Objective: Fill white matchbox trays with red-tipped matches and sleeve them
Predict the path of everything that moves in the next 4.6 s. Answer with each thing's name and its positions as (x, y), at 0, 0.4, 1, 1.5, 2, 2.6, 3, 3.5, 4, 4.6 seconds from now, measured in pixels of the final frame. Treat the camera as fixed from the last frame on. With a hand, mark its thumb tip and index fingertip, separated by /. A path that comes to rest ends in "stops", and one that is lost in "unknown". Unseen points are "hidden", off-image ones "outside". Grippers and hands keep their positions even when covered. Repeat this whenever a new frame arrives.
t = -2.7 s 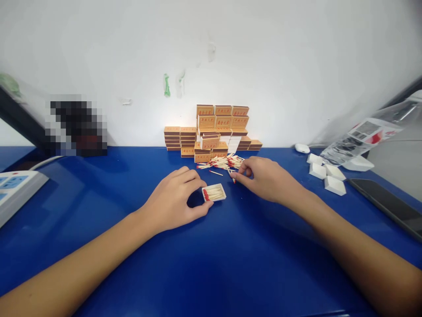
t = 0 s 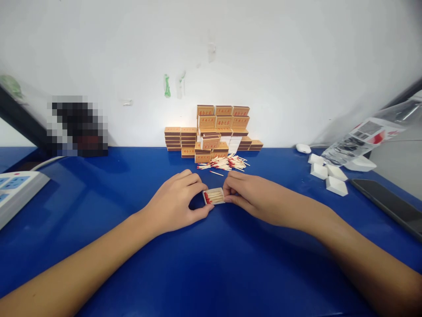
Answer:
red-tipped match: (217, 173) (217, 173) (217, 173) (221, 172) (231, 169) hidden hidden hidden hidden hidden
red-tipped match: hidden hidden hidden hidden hidden hidden hidden hidden (236, 173) (217, 190)
left hand: (212, 204)/(209, 193) (213, 204)/(210, 193) (214, 204)/(212, 194) (212, 199)/(208, 191) (213, 199)/(210, 190) (211, 198)/(208, 189) (212, 199)/(210, 190) (213, 195)/(210, 186) (211, 196)/(207, 186) (213, 200)/(211, 191)
right hand: (227, 195)/(231, 201) (222, 194)/(223, 197) (226, 176)/(228, 178) (226, 171)/(229, 175) (235, 165)/(239, 167) (226, 180)/(227, 185) (224, 182)/(225, 185) (232, 168)/(234, 173) (241, 171)/(245, 174) (224, 185)/(225, 189)

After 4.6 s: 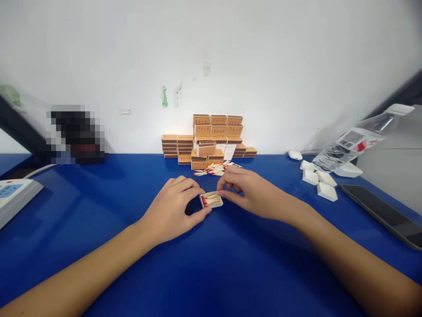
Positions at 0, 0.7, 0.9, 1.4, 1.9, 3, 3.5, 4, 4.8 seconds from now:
red-tipped match: hidden hidden hidden hidden (217, 175) (209, 196) hidden hidden hidden
right hand: (219, 192)/(220, 196) (225, 178)/(223, 175) (221, 175)/(218, 169) (219, 172)/(220, 174) (223, 175)/(222, 176) (216, 196)/(212, 199) (215, 197)/(210, 200) (216, 194)/(215, 197) (214, 189)/(209, 191)

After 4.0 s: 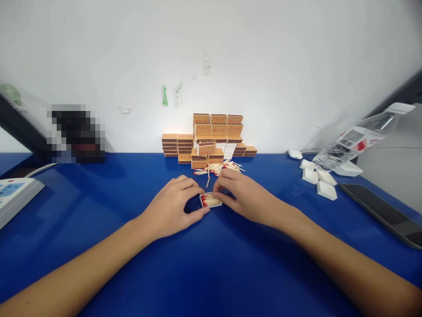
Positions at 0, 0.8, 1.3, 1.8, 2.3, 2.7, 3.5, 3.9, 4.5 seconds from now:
red-tipped match: (208, 183) (208, 183) (210, 185) (212, 188) (209, 192) (208, 194) hidden hidden hidden
right hand: (217, 193)/(215, 196) (214, 188)/(210, 190) (218, 185)/(220, 188) (217, 188)/(213, 193) (210, 187)/(214, 192) (210, 189)/(213, 193) (217, 179)/(205, 175) (216, 177)/(209, 178) (217, 173)/(219, 179)

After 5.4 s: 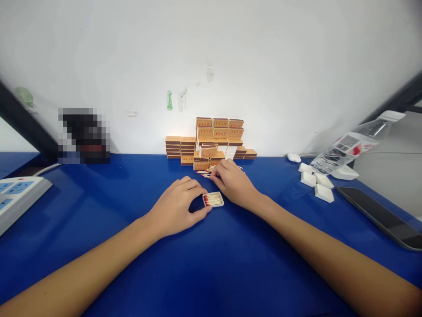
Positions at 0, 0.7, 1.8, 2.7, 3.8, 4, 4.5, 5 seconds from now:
red-tipped match: (208, 175) (210, 192) hidden hidden hidden hidden hidden hidden
red-tipped match: hidden hidden (224, 178) (211, 196) hidden hidden hidden hidden
right hand: (212, 175)/(213, 178) (215, 187)/(217, 193) (229, 177)/(232, 181) (215, 195)/(215, 199) (215, 196)/(216, 199) (216, 195)/(214, 197) (217, 196)/(209, 199) (247, 163)/(246, 166)

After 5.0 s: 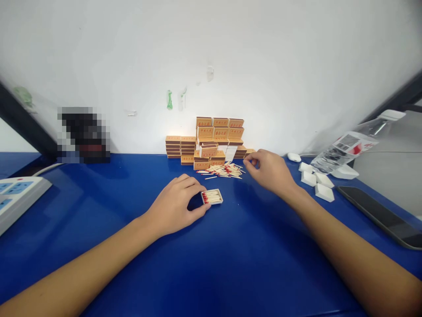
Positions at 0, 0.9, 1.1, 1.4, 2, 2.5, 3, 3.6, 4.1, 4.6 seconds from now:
white matchbox tray with matches: (212, 197) (209, 192) (204, 183) (203, 180) (204, 178) (203, 176) (204, 175) (201, 174) stops
orange matchbox sleeve: (250, 151) (263, 145) (247, 147) (218, 170) (218, 168) (216, 168) (221, 169) stops
left hand: (209, 203)/(208, 195) (207, 198)/(205, 190) (202, 190)/(199, 182) (201, 188)/(199, 179) (202, 188)/(199, 176) (200, 184)/(197, 174) (200, 183)/(198, 171) (199, 182)/(197, 170) stops
right hand: (247, 163)/(246, 166) (263, 144)/(270, 149) (252, 149)/(256, 153) (224, 172)/(229, 175) (222, 174)/(214, 161) (223, 170)/(214, 166) (224, 165)/(231, 175) (222, 168)/(226, 176) (225, 165)/(226, 169) (224, 167)/(217, 161)

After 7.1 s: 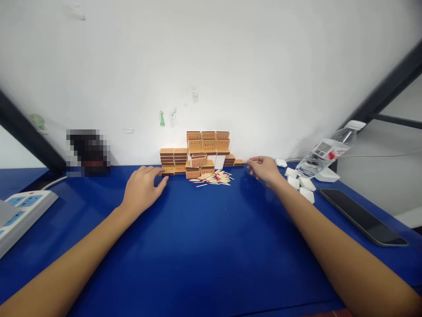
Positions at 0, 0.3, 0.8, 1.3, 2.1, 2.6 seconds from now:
empty white matchbox tray: (293, 182) (293, 182) (287, 181) (247, 181) (207, 209) (202, 210)
left hand: (166, 177)/(165, 172) (183, 193)/(181, 190) (187, 198)/(184, 196) (189, 201)/(187, 195) (204, 222)/(208, 204) (204, 221)/(199, 215)
right hand: (249, 161)/(247, 161) (276, 166)/(283, 169) (280, 179)/(294, 174) (247, 191)/(252, 184) (222, 182)/(226, 184) (226, 179)/(230, 184)

